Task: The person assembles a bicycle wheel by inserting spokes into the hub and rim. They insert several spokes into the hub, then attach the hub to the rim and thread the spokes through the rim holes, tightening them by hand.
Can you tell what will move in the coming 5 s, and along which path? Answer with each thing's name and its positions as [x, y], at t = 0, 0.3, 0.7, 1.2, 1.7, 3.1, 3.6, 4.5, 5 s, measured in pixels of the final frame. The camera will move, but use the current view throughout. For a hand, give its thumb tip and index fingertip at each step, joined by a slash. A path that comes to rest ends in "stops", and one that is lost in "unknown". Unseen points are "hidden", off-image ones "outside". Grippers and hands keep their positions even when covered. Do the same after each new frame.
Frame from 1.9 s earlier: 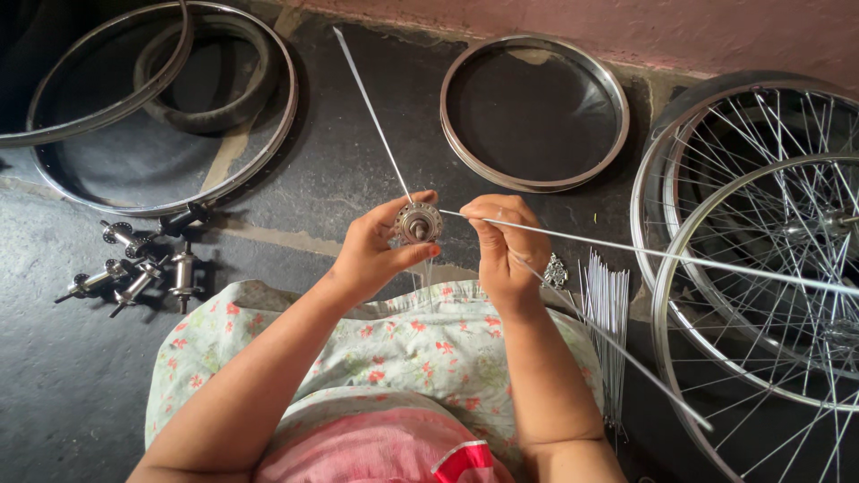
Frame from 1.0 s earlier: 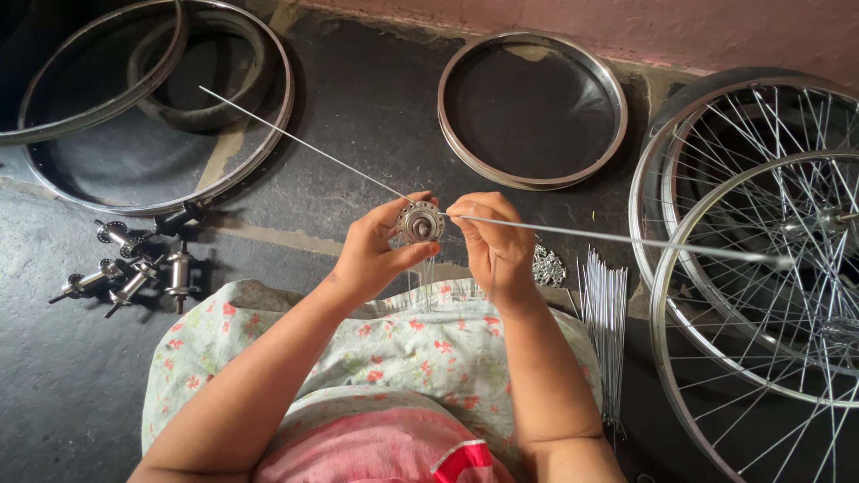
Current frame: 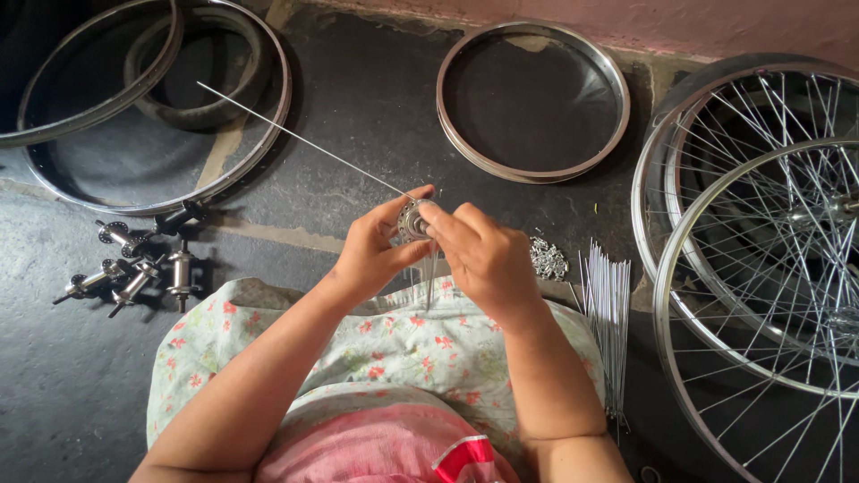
silver wheel hub: [415, 220] [419, 219] [427, 232] [449, 279] [438, 272] [426, 236] [411, 215] [413, 209] [396, 203]
handful of steel spokes: [462, 222] [491, 197] [531, 162] [490, 151] [463, 181] hidden [469, 220] [571, 262] [595, 271]
left hand: [433, 246]/[430, 189] [431, 245]/[424, 186] [438, 262]/[439, 203] [446, 311]/[472, 264] [436, 304]/[457, 258] [434, 261]/[426, 212] [425, 232]/[410, 198] [427, 229]/[409, 195] [411, 222]/[393, 183]
right hand: [432, 232]/[423, 201] [501, 218]/[492, 181] [474, 195]/[470, 173] [442, 218]/[423, 194] [447, 199]/[441, 184] [432, 220]/[436, 217] [479, 216]/[475, 218] [581, 252]/[566, 249] [727, 301]/[691, 292]

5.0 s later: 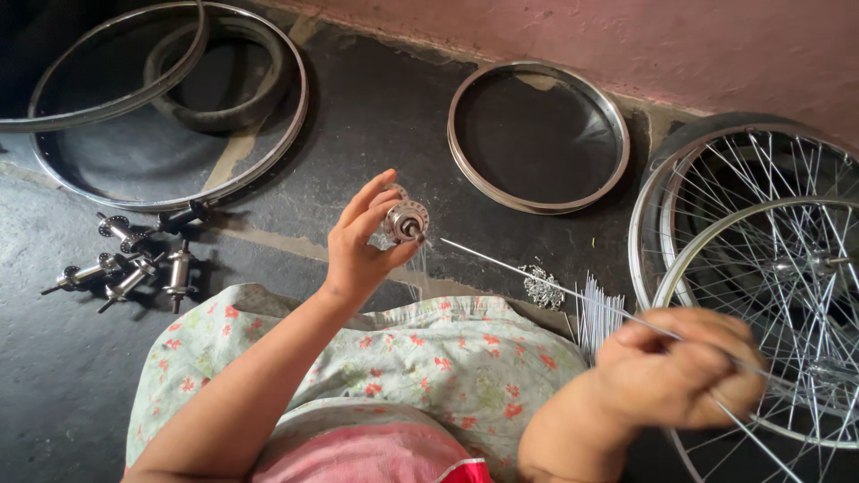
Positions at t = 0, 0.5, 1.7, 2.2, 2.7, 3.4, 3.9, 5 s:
silver wheel hub: [404, 221] [408, 226] [395, 220] [383, 225] [369, 216] [380, 230] [383, 223] [380, 222]
handful of steel spokes: [597, 303] [590, 284] [528, 318] [386, 207] [473, 257] [613, 376] [741, 219] [530, 421]
left hand: [417, 240]/[403, 201] [424, 244]/[409, 205] [406, 233]/[383, 196] [394, 243]/[367, 202] [389, 241]/[352, 198] [397, 255]/[351, 219] [393, 252]/[357, 213] [402, 246]/[369, 206]
right hand: [723, 341]/[688, 330] [676, 319]/[658, 305] [542, 335]/[535, 309] [394, 262]/[426, 205] [544, 357]/[534, 330] [513, 335]/[545, 327] [542, 341]/[607, 312] [594, 466]/[579, 453]

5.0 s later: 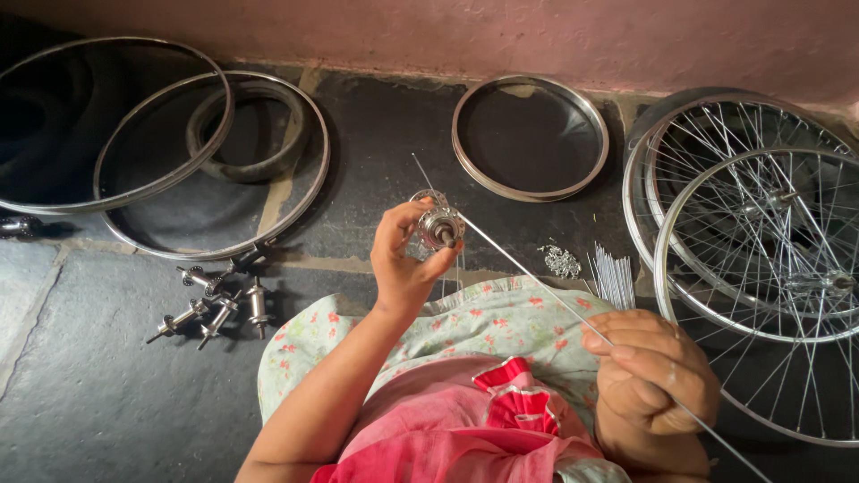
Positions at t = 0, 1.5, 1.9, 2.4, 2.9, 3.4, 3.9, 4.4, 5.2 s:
silver wheel hub: [439, 225] [461, 239] [459, 238] [443, 220] [453, 222] [453, 222] [456, 229] [457, 231] [448, 228]
handful of steel spokes: [597, 333] [450, 219] [432, 208] hidden hidden hidden hidden hidden hidden
single steel spoke: hidden hidden hidden hidden hidden [616, 268] [605, 248] [600, 281] [588, 353]
left hand: [458, 241]/[429, 215] [471, 260]/[442, 240] [470, 261]/[440, 240] [453, 242]/[425, 211] [466, 245]/[437, 223] [465, 248]/[435, 225] [469, 254]/[440, 229] [469, 257]/[437, 231] [461, 250]/[427, 234]
right hand: [648, 348]/[635, 344] [497, 252]/[520, 207] [509, 253]/[495, 238] [614, 278]/[615, 264] [632, 332]/[641, 342] [644, 304]/[646, 299] [634, 251]/[654, 250] [606, 244]/[629, 214] [585, 366]/[612, 372]

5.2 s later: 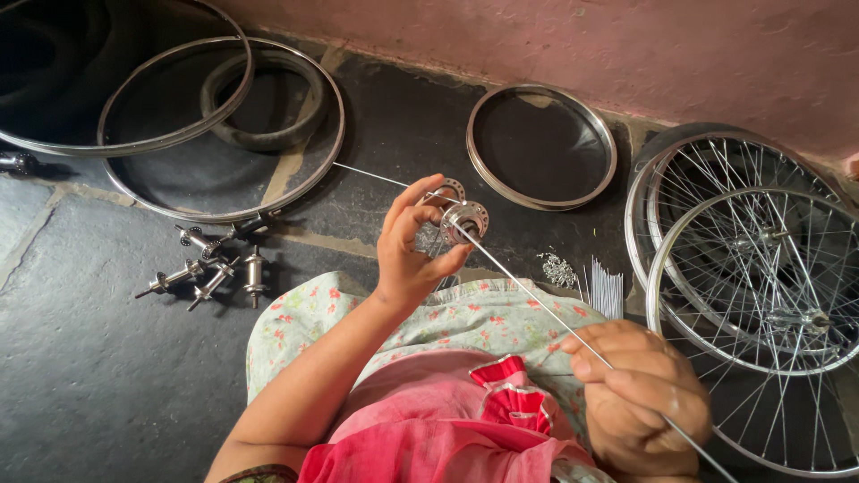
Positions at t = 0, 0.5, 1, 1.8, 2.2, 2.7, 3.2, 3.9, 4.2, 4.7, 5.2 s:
silver wheel hub: [460, 219] [465, 224] [463, 218] [464, 232] [452, 224] [459, 232] [499, 264] [545, 268] [597, 321] [584, 326] [571, 331]
large steel wheel rim: [118, 70] [118, 70] [118, 70] [118, 70] [118, 70] [118, 70] [118, 70] [118, 70] [118, 70] [95, 58] [122, 100]
left hand: [469, 242]/[439, 221] [472, 247]/[444, 224] [470, 242]/[446, 214] [466, 254]/[445, 229] [454, 249]/[432, 222] [462, 260]/[441, 229] [508, 291]/[493, 270] [306, 253]/[289, 223] [218, 196]/[180, 153] [224, 169]/[178, 123] [224, 184]/[222, 184]
right hand: [587, 361]/[612, 370] [577, 352]/[581, 343] [508, 263]/[537, 226] [470, 263]/[477, 248] [526, 233]/[529, 234] [515, 243]/[525, 208] [538, 246]/[527, 239] [566, 274]/[561, 279] [642, 301]/[630, 301] [642, 308]/[641, 315] unknown

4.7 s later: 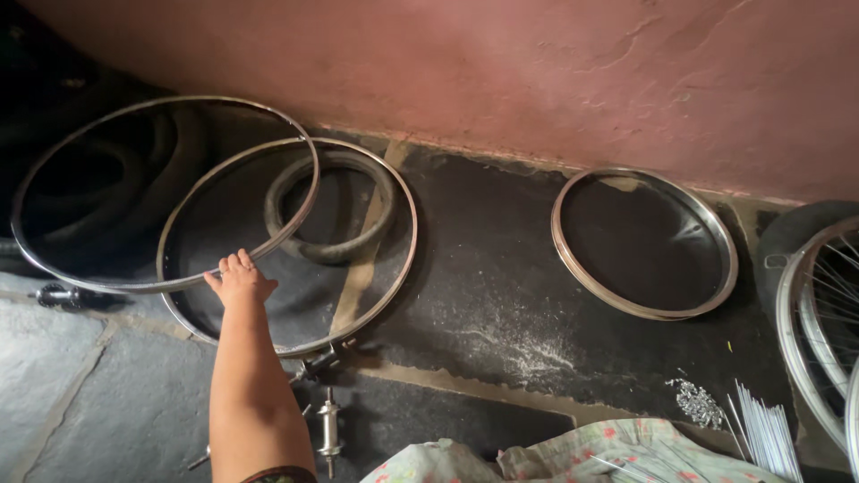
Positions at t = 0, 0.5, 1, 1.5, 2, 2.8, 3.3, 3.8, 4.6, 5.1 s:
silver wheel hub: [743, 481] outside outside outside outside [727, 439] outside [725, 350] [729, 345] [710, 348]
large steel wheel rim: [166, 193] [191, 234] [167, 162] [478, 175] [612, 348] [739, 435] outside outside outside [704, 395]
left hand: [284, 280]/[239, 234] [283, 295]/[280, 293] [120, 62]/[68, 50] [268, 43]/[253, 48] [474, 168]/[450, 176] [541, 430]/[515, 401] [620, 317]/[620, 207] [577, 481]/[565, 404] [630, 443]/[622, 348] outside/[567, 455]

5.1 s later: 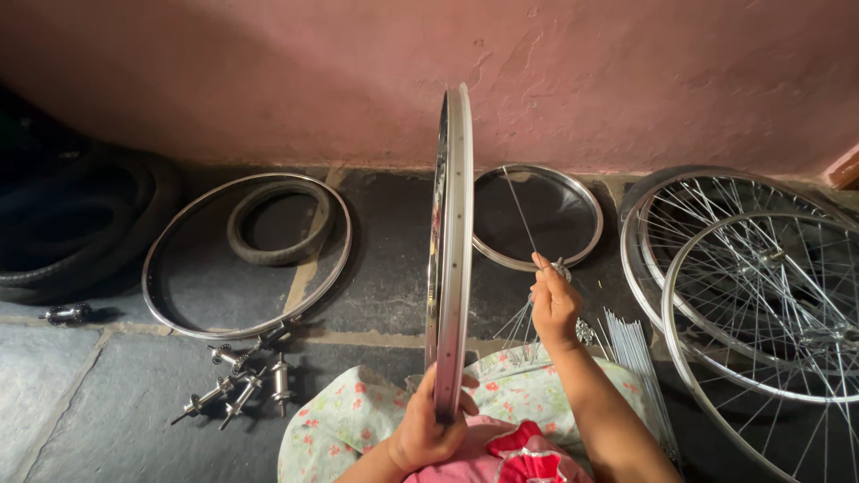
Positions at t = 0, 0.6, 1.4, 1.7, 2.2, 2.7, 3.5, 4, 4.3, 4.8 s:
silver wheel hub: [557, 274] [556, 263] [550, 284] [544, 287] [532, 286] [521, 283] [484, 286] [449, 289] [460, 290] [478, 294]
large steel wheel rim: [451, 255] [437, 252] [462, 238] [454, 238] [439, 245] [439, 245] [442, 255] [427, 241] [425, 240] [450, 230]
left hand: [453, 414]/[456, 365] [460, 302]/[409, 229] [470, 348]/[436, 283] [464, 346]/[430, 281] [454, 341]/[416, 281] [454, 346]/[416, 286] [465, 246]/[461, 215] [436, 244]/[435, 215] [435, 263]/[436, 234] [472, 280]/[470, 259]
right hand: [544, 275]/[537, 257] [547, 268]/[539, 250] [529, 281]/[524, 268] [524, 286]/[519, 269] [511, 285]/[506, 271] [502, 283]/[495, 267] [469, 278]/[459, 261] [575, 272]/[573, 263] [565, 307]/[553, 297] [553, 299]/[548, 302]

